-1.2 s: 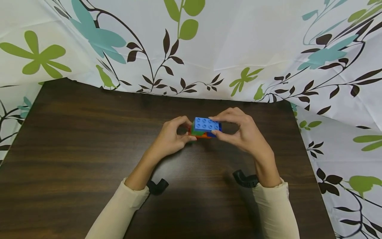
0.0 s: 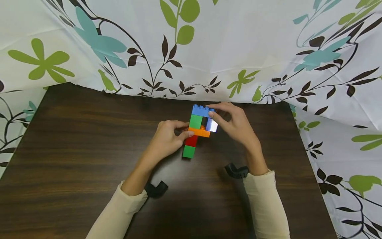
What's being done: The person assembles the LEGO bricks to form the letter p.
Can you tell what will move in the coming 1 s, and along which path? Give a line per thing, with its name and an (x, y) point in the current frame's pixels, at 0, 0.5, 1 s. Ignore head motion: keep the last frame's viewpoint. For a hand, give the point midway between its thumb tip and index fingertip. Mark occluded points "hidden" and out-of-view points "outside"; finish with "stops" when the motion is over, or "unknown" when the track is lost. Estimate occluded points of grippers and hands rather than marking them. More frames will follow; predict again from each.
multicolored LEGO brick assembly (letter P): (198, 129) (194, 129) (189, 131)
right hand: (207, 111) (201, 110) (194, 113)

